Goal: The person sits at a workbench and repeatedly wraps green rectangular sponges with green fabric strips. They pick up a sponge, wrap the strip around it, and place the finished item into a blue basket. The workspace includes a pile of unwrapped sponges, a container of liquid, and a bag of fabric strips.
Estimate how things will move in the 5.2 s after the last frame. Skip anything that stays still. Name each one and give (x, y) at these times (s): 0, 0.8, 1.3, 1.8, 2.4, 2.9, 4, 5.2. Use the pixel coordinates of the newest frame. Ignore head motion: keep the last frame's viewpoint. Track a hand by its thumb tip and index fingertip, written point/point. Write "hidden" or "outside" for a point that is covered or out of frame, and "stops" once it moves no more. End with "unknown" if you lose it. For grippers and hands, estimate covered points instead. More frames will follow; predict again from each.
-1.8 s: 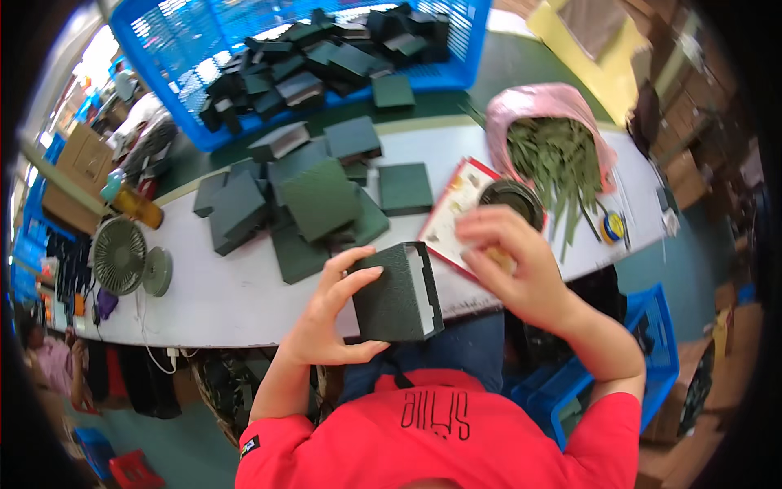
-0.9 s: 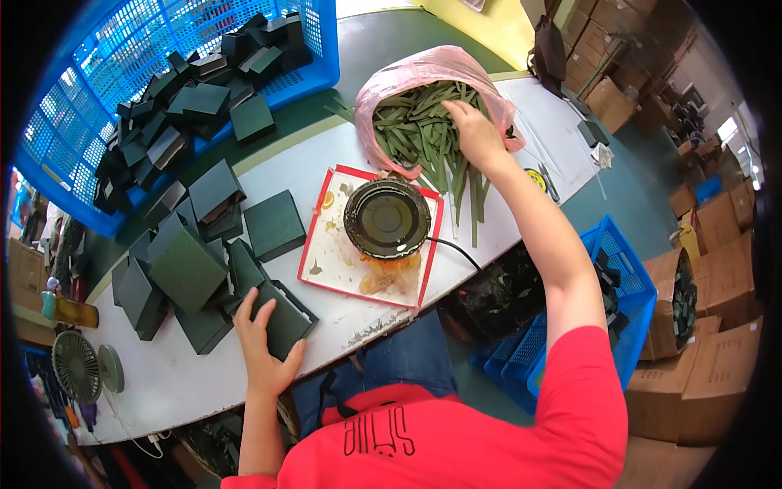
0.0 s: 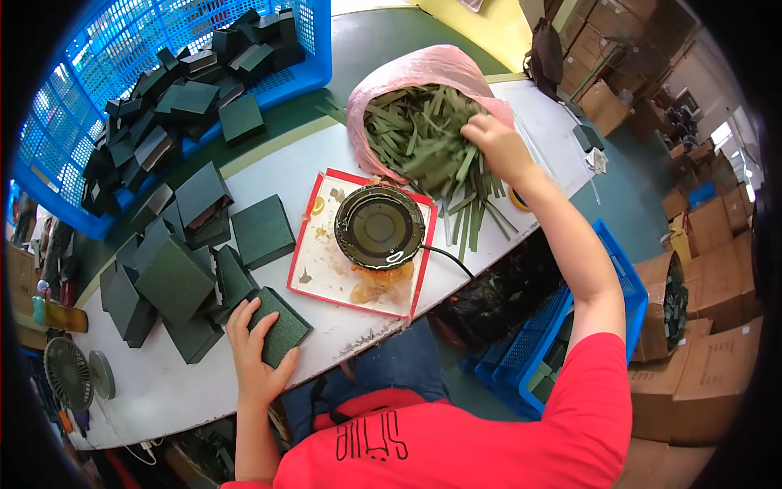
dark green box: (277, 326) (276, 328) (274, 334) (281, 333) (285, 339) (280, 340) (271, 342) (293, 351)
green ribbon strip: hidden (513, 211) (520, 226) (433, 335) (418, 311) (418, 322) (463, 304) (412, 297)
left hand: (293, 352)/(275, 318) (289, 353)/(271, 316) (289, 359)/(264, 319) (302, 358)/(265, 305) (296, 368)/(284, 319) (309, 370)/(288, 328) (373, 380)/(385, 369) (307, 382)/(279, 320)
right hand: (478, 141)/(467, 133) (525, 215)/(527, 204) (528, 246)/(537, 253) (432, 338)/(427, 337) (419, 283)/(411, 287) (417, 297)/(411, 298) (482, 280)/(475, 282) (414, 263)/(416, 275)

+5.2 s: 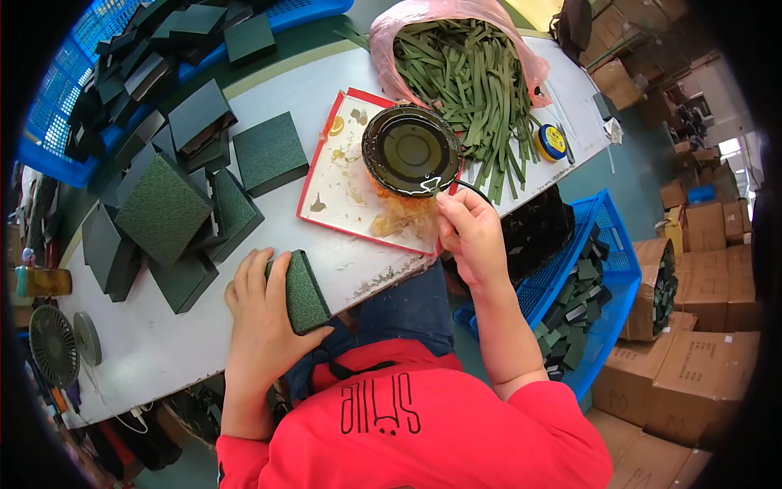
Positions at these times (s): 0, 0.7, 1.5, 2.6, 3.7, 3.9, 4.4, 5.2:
dark green box: (299, 292) (319, 313) (327, 312) (298, 312) (338, 316) (337, 314) (334, 313) (342, 332)
green ribbon strip: (439, 232) (368, 330) (370, 337) (402, 284) (415, 283) (415, 281) (407, 314) (407, 348)
left hand: (312, 328)/(285, 255) (342, 348)/(320, 257) (335, 334)/(328, 264) (321, 349)/(288, 269) (351, 346)/(338, 274) (351, 345)/(337, 273) (350, 344)/(334, 266) (352, 358)/(353, 280)
right hand: (444, 195)/(445, 209) (356, 336)/(367, 339) (359, 321)/(364, 326) (485, 223)/(469, 216) (443, 192)/(439, 207) (441, 192)/(440, 207) (416, 275)/(416, 276) (372, 300)/(394, 310)

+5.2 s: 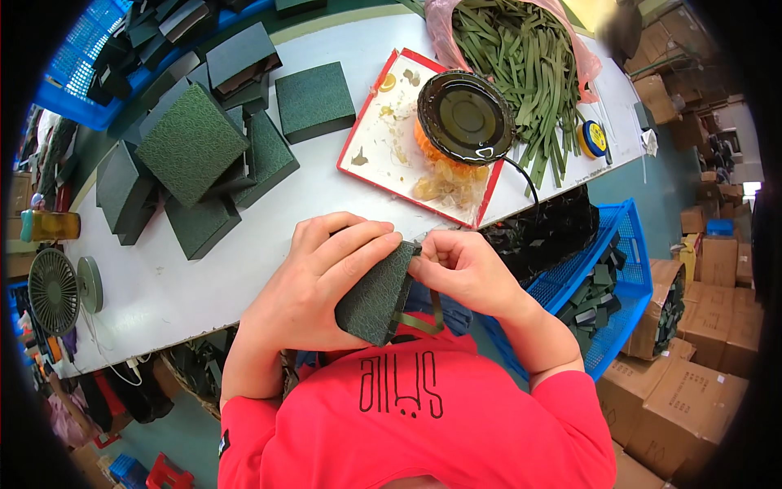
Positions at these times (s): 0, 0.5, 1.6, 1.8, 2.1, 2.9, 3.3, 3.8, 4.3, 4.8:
dark green box: (374, 293) (372, 289) (259, 234) (270, 240) (317, 242) (314, 240) (315, 240) (331, 245) (346, 268) (356, 273)
green ribbon strip: (435, 320) (421, 300) (216, 200) (234, 214) (289, 216) (278, 215) (277, 215) (300, 209) (323, 222) (335, 223)
green ribbon strip: hidden hidden (567, 179) (565, 200) (515, 195) (485, 210) (481, 224) (442, 250) (393, 298) (397, 310)
left hand: (376, 324)/(394, 239) (370, 317)/(385, 241) (261, 257)/(240, 281) (296, 275)/(271, 283) (325, 280)/(333, 218) (326, 274)/(322, 211) (327, 273)/(320, 209) (346, 292)/(346, 217) (351, 312)/(368, 237) (352, 314)/(376, 255)
right hand: (406, 265)/(426, 278) (420, 261)/(411, 261) (556, 179)/(561, 191) (563, 198)/(569, 215) (526, 200)/(513, 195) (497, 167)/(488, 177) (490, 163)/(492, 177) (443, 247)/(446, 248) (379, 299)/(393, 303) (382, 298)/(392, 311)

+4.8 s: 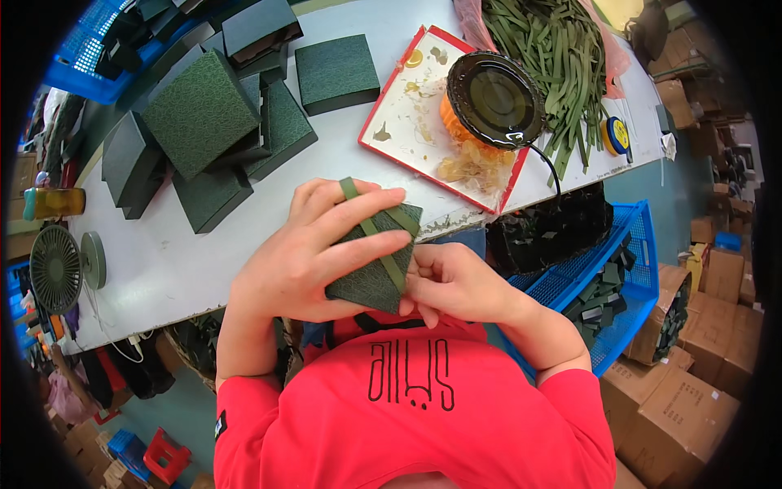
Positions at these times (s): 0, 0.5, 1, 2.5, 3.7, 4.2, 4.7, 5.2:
dark green box: (374, 253) (367, 247) (364, 231) (364, 240) (369, 268) (371, 276) (378, 275) (371, 272)
green ribbon strip: (354, 199) (343, 193) (329, 180) (340, 192) (351, 202) (356, 205) (365, 211) (353, 206)
green ribbon strip: (413, 293) (409, 276) (416, 261) (469, 246) (457, 314) (455, 330) (425, 295) (423, 299)
left hand: (365, 296)/(397, 236) (364, 289)/(387, 223) (366, 280)/(380, 205) (365, 287)/(377, 218) (369, 315)/(386, 217) (368, 324)/(394, 226) (365, 315)/(407, 247) (366, 311)/(394, 235)
right hand: (398, 281)/(407, 295) (390, 267)/(402, 285) (413, 273)/(397, 300) (510, 151)/(496, 169) (421, 246)/(424, 268) (412, 251)/(424, 274) (414, 249)/(417, 269) (412, 243)/(407, 259)

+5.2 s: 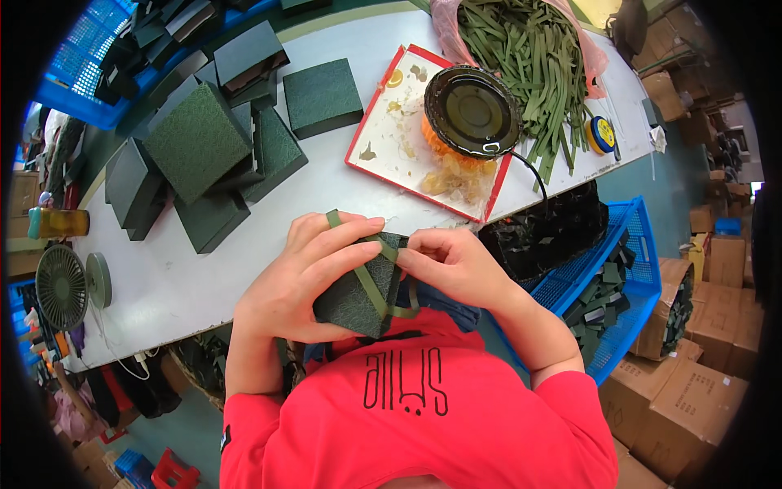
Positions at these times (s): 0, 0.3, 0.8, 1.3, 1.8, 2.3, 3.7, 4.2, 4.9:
dark green box: (360, 284) (359, 283) (353, 323) (163, 310) (153, 333) stops
dark green box: (133, 185) (133, 185) (133, 185) (133, 185) (133, 185) (140, 164) (277, 194) (281, 203) (298, 193)
green ribbon strip: (336, 222) (330, 224) (301, 268) (146, 292) (152, 281) (157, 270) stops
green ribbon strip: (413, 308) (415, 299) (418, 284) (179, 238) (167, 250) (155, 263) stops
left hand: (360, 321)/(379, 248) (362, 319)/(379, 250) (361, 344)/(357, 292) (186, 315)/(140, 297) (146, 255)/(109, 244) (169, 173)/(119, 154) (321, 218)/(272, 159) (325, 233)/(277, 173) (334, 229)/(294, 165)
right hand: (400, 255)/(397, 271) (404, 248)/(402, 258) (421, 299)/(419, 299) (519, 217)/(504, 216) (584, 178)/(574, 177) (593, 167)/(584, 168) (554, 130)/(558, 120) (568, 123)/(573, 119) (597, 121)/(592, 103)

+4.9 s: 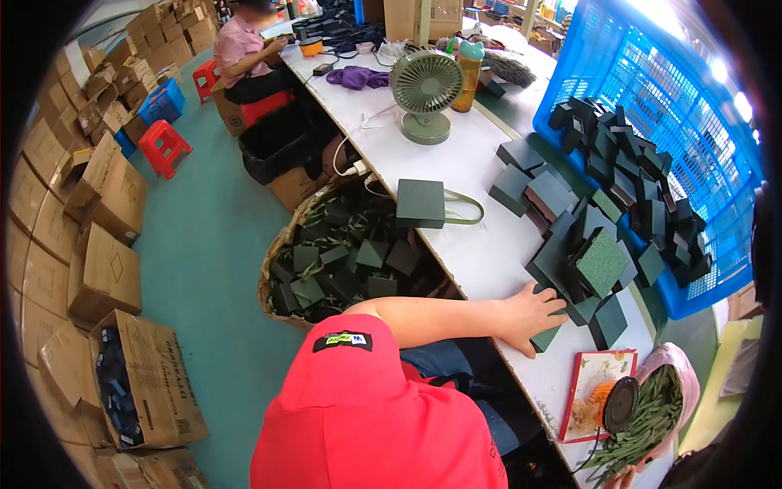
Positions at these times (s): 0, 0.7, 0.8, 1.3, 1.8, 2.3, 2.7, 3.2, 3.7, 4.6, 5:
dark green box: (546, 325) (529, 319) (538, 324) (544, 331) (545, 332) (549, 336) (553, 339) (564, 380) (557, 386) (558, 374) (550, 361)
green ribbon strip: hidden hidden outside (583, 444) (580, 440) (577, 439) (579, 444) (540, 406) (530, 418) (545, 423) (544, 422)
left hand: (526, 356)/(564, 318) (514, 349)/(551, 314) stops
right hand: (624, 477)/(632, 469) outside outside (589, 444)/(585, 441) (598, 437)/(590, 438) (595, 432)/(588, 440) (593, 437)/(586, 444) (539, 405)/(534, 411) (528, 403)/(520, 413) (565, 442)/(565, 425) (577, 453)/(579, 441)

